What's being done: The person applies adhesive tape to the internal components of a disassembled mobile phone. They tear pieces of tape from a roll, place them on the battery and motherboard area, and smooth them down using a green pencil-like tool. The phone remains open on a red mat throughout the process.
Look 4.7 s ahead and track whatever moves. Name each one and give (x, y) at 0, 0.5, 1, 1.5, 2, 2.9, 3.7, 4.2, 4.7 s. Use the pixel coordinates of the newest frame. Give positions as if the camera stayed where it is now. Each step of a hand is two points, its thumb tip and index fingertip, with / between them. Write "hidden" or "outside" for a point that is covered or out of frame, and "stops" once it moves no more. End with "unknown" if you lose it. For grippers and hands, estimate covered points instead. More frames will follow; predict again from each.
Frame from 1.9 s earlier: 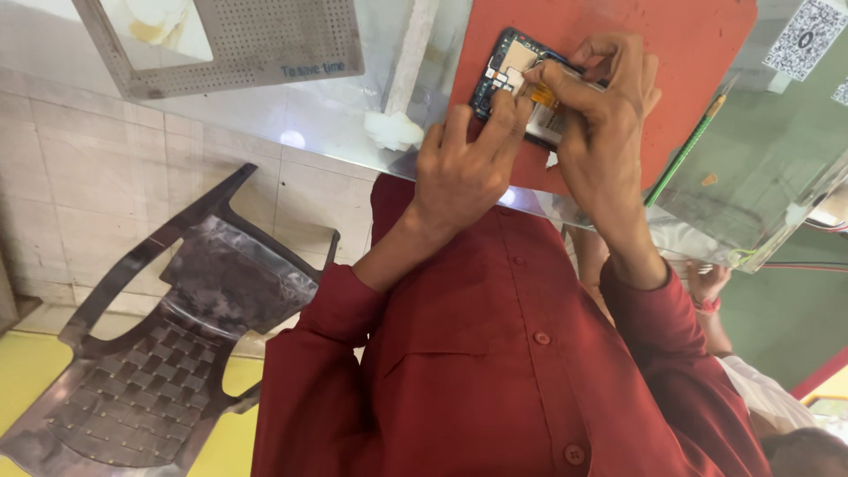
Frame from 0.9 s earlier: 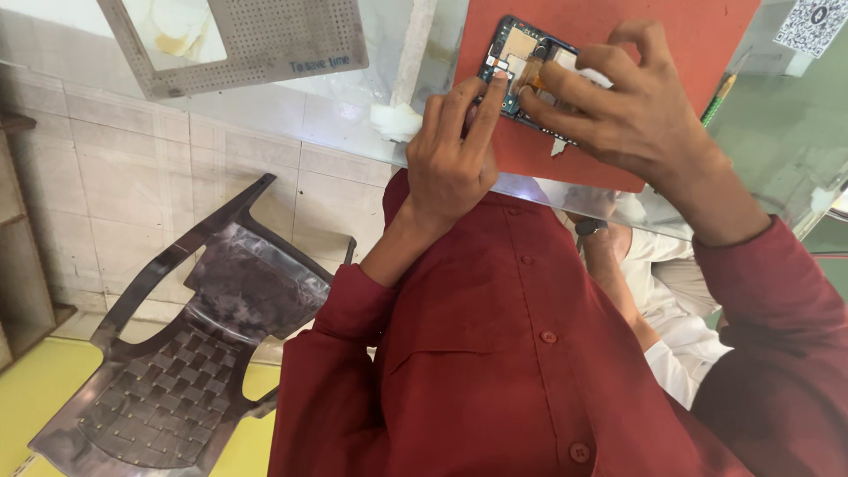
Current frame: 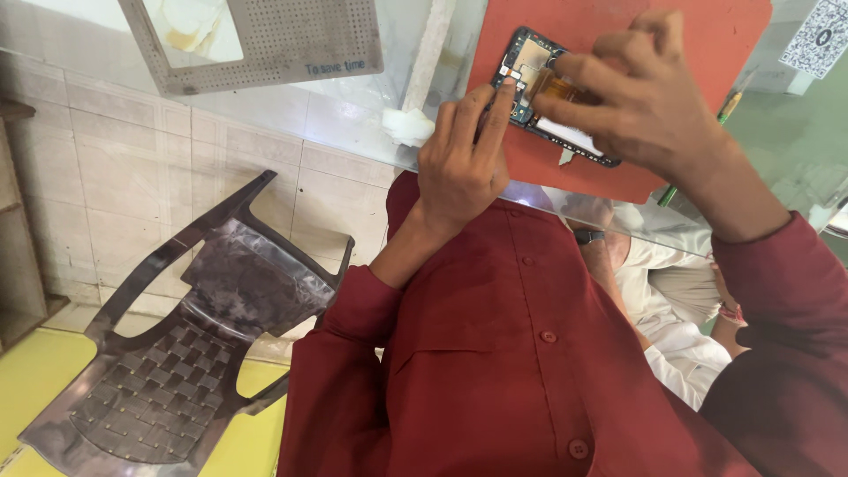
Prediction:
green-handled craft knife: (719, 122) (719, 122) (719, 122) (719, 122) (719, 122) (719, 122) (719, 122) (705, 138) (742, 155)
left hand: (484, 121)/(507, 78) (487, 122)/(505, 77) (487, 123)/(505, 76) (486, 123)/(504, 76) (486, 122)/(504, 76) (480, 122)/(528, 87) (489, 122)/(529, 86) (475, 133)/(529, 96) (477, 149)/(524, 117)
right hand: (575, 101)/(541, 98) (589, 81)/(548, 90) (580, 93)/(554, 85) (618, 63)/(574, 70) (596, 124)/(546, 98) (576, 113)/(543, 86) (644, 122)/(625, 72) (694, 156)/(726, 109) (726, 183)/(734, 160)

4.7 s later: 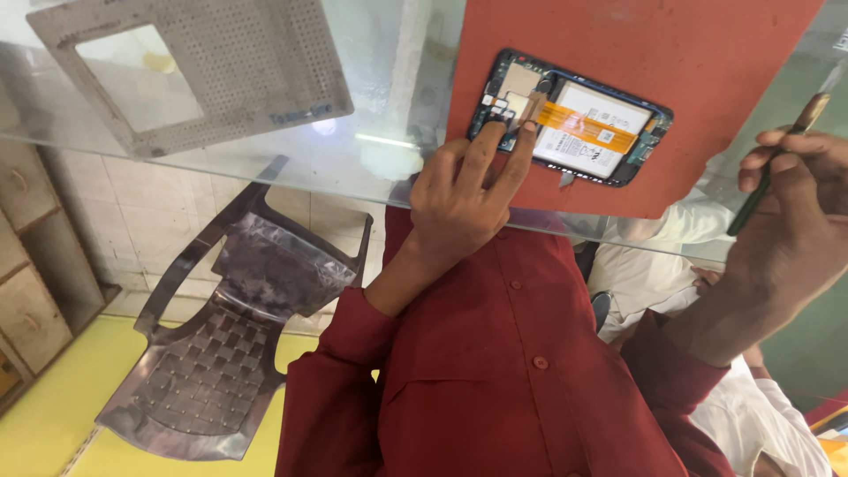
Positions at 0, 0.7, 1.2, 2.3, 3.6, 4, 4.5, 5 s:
green-handled craft knife: (782, 156) (688, 168) (653, 158) (640, 140) (669, 125) (658, 136) (670, 134) (670, 134)
left hand: (475, 159)/(524, 124) (479, 159)/(526, 125) (485, 159)/(528, 124) (493, 157)/(528, 129) (499, 150)/(533, 125) stops
right hand: (765, 173)/(775, 148) (666, 149)/(625, 128) (605, 139)/(607, 126) (594, 144)/(597, 128) (632, 128)/(616, 118) (632, 127)/(616, 120) (622, 120)/(627, 112) (621, 107)/(623, 99)

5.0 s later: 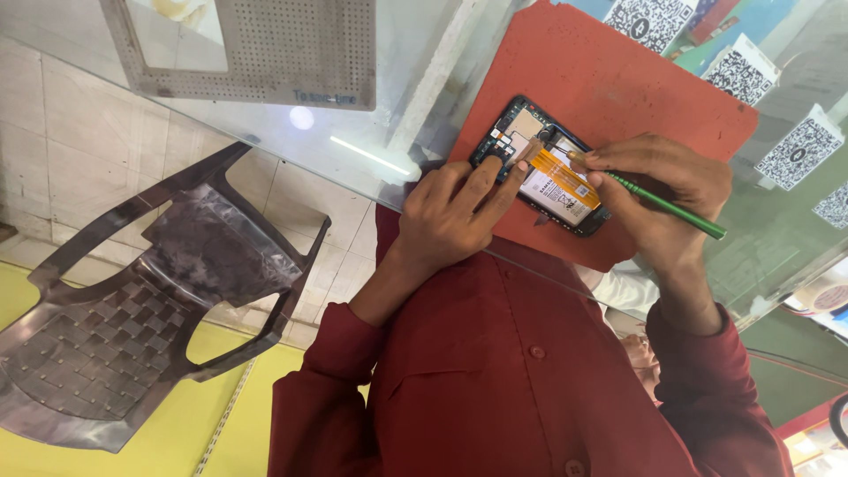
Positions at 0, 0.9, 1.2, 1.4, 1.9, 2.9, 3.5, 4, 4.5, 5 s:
green-handled craft knife: (644, 195) (657, 173) (661, 173) (644, 187) (630, 201) (624, 210) (656, 169) (656, 171) (660, 172) (668, 140)
right hand: (593, 172)/(597, 165) (600, 160)/(602, 156) (606, 160)/(607, 149) (594, 172)/(596, 160) (584, 174)/(585, 164) (580, 187)/(575, 171) (599, 169)/(593, 154) (602, 172)/(598, 160) (603, 166)/(597, 157) (606, 141)/(606, 129)

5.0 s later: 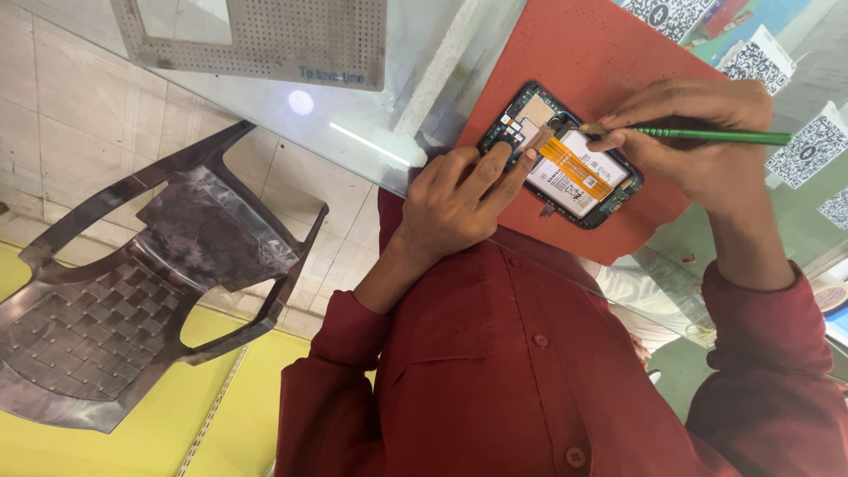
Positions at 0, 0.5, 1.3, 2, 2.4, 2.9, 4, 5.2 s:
opened smartphone with orange ribbon cable: (559, 154) (560, 155) (560, 154) (559, 146) (559, 146) (559, 147) (564, 147) (557, 135)
green-handled craft knife: (678, 134) (684, 101) (696, 107) (614, 118) (628, 107) (632, 100) (762, 126) (734, 205)
left hand: (502, 165)/(530, 150) (500, 167)/(529, 150) (497, 166)/(528, 149) (512, 153)/(544, 126) (517, 148)/(548, 123) (512, 148)/(552, 122) (506, 147)/(551, 113) (490, 111)/(539, 96)
right hand: (615, 133)/(616, 120) (619, 118)/(619, 112) (640, 119)/(632, 108) (560, 120)/(573, 123) (574, 112)/(586, 113) (579, 109)/(590, 109) (702, 98)/(731, 109) (689, 178)/(705, 188)

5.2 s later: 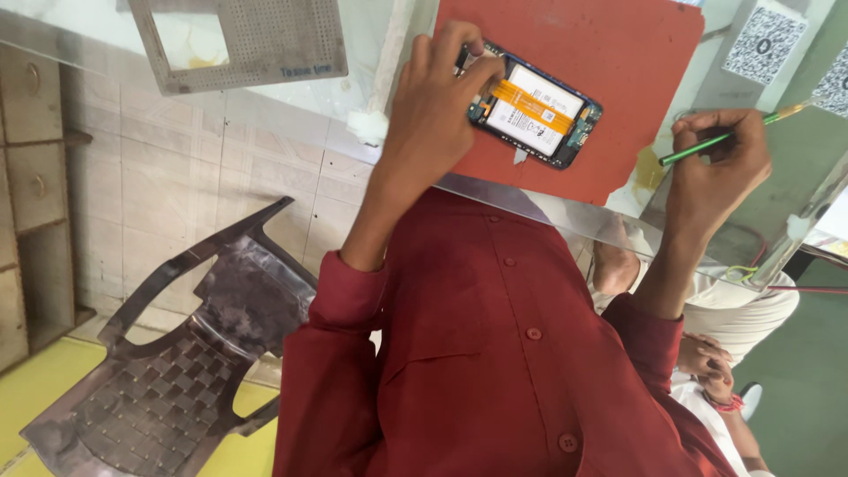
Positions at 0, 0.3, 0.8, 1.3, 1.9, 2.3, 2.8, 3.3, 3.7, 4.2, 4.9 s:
opened smartphone with orange ribbon cable: (525, 103) (523, 99) (515, 100) (516, 104) (519, 122) (516, 128) (519, 126) (520, 135) (521, 130) (514, 115) (506, 92)
green-handled craft knife: (731, 135) (734, 134) (706, 117) (711, 117) (697, 138) (697, 138) (637, 128) (610, 114) stops
left hand: (460, 99)/(497, 71) (443, 110)/(480, 71) (478, 90)/(491, 65) (445, 101)/(477, 71) (449, 113)/(487, 94) (438, 117)/(489, 87) (445, 131)/(471, 94) (462, 140)/(490, 112) (462, 132)/(486, 99) (456, 128)/(474, 107) (461, 104)/(479, 66)
right hand: (682, 130)/(700, 132) (676, 128)/(700, 131) (634, 109)/(669, 111) (639, 112)/(667, 122) (653, 153)/(670, 153) (654, 156)/(666, 156) (616, 185)/(598, 137) (607, 200)/(599, 159) (609, 193)/(618, 139) (625, 217)/(641, 175) (529, 145)/(568, 113)

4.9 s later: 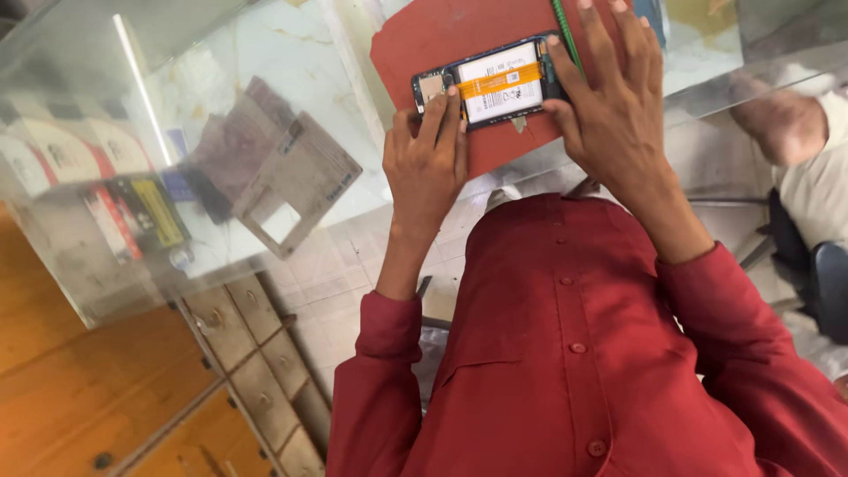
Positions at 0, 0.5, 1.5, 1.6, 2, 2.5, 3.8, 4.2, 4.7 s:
opened smartphone with orange ribbon cable: (488, 85) (431, 69) (417, 58) (423, 61) (450, 75) (484, 69) (445, 93) (443, 99) (449, 93)
left hand: (462, 121)/(452, 87) (420, 118)/(409, 89) (403, 88)/(389, 59) unknown
right hand: (543, 104)/(555, 52) (479, 103)/(487, 85) (515, 171)/(533, 108) (516, 175)/(525, 115) (551, 160)/(563, 123) (551, 158)/(605, 80) (588, 57)/outside (585, 44)/outside (589, 54)/outside

